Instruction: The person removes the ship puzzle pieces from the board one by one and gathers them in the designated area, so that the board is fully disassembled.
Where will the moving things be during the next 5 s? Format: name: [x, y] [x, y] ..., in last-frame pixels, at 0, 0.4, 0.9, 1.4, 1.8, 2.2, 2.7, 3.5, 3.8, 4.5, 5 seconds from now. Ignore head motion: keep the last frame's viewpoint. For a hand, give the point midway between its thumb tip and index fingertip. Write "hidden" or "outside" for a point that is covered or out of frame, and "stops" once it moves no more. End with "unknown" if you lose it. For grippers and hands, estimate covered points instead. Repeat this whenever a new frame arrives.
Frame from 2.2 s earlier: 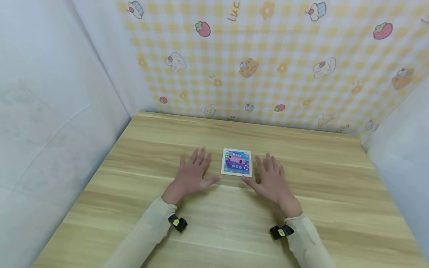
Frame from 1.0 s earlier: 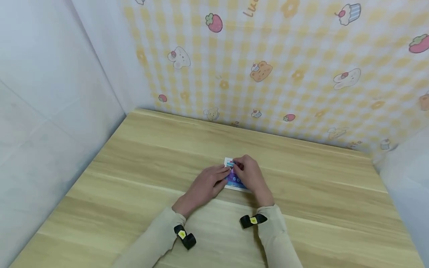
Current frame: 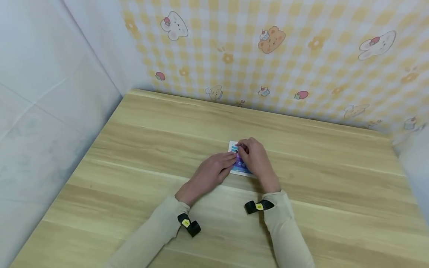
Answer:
blue and white striped puzzle piece: [235, 148] [235, 149] [234, 149] [235, 149] [235, 148] [238, 149] [274, 158] [285, 163] stops
right hand: [236, 148] [236, 146] [237, 145] [236, 146] [236, 146] [239, 144] [275, 153] [287, 160] [287, 161] [290, 157] [281, 145]

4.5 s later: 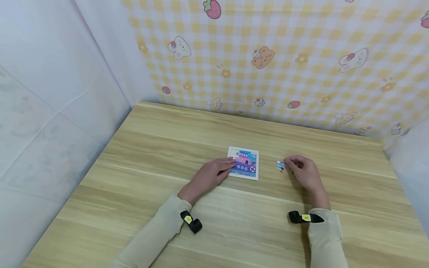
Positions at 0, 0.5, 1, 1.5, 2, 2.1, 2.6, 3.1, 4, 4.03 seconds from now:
right hand: [286, 161] [277, 149] [242, 151] [237, 156] [237, 158] [237, 157] [236, 156] [237, 156] [242, 152] [242, 152]

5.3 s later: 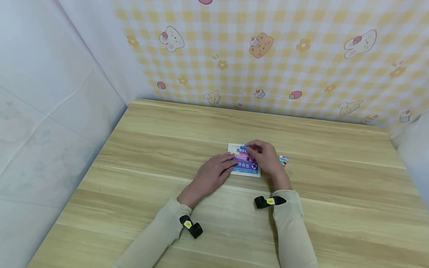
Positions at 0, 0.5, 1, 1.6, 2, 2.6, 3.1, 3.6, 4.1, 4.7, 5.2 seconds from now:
blue puzzle piece with ship windows: [243, 150] [244, 149] [273, 155] [301, 164] stops
right hand: [244, 147] [245, 146] [276, 152] [306, 160] [305, 161] [306, 161] [306, 161] [306, 161] [305, 161] [310, 157] [281, 145]

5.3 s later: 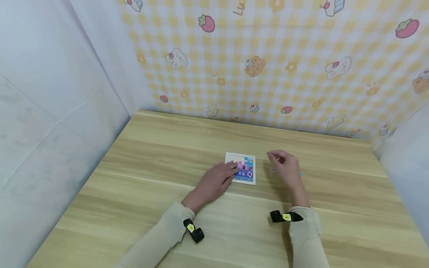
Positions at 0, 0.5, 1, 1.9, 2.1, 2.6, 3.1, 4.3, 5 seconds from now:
light blue sky puzzle piece: [249, 162] [249, 162] [247, 160] [249, 161] [249, 159] [248, 159] [248, 160] [249, 160] [279, 163]
right hand: [267, 155] [245, 161] [245, 163] [245, 163] [246, 160] [246, 159] [248, 158] [250, 157] [280, 160]

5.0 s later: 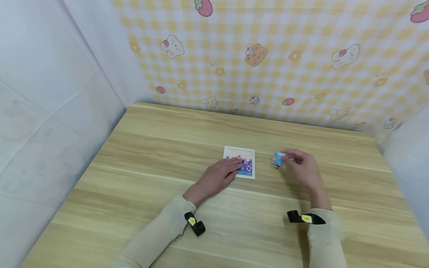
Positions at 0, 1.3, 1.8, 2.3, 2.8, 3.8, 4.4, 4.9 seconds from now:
light blue sky puzzle piece: [279, 158] [318, 172] stops
left hand: [238, 170] [238, 170] [238, 170] [238, 169] [224, 168] stops
right hand: [280, 155] [321, 171] [323, 169] [323, 170] [308, 165] [228, 159] stops

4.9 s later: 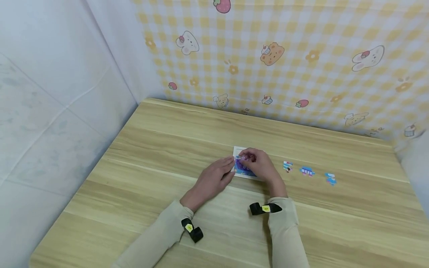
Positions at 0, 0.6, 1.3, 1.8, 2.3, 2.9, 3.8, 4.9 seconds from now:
purple ship bow puzzle piece: [240, 159] [238, 156] [239, 157] [241, 158] [280, 179] [282, 178] [284, 178] hidden
right hand: [238, 159] [237, 155] [239, 156] [243, 156] [282, 176] [285, 176] [285, 175] [259, 159]

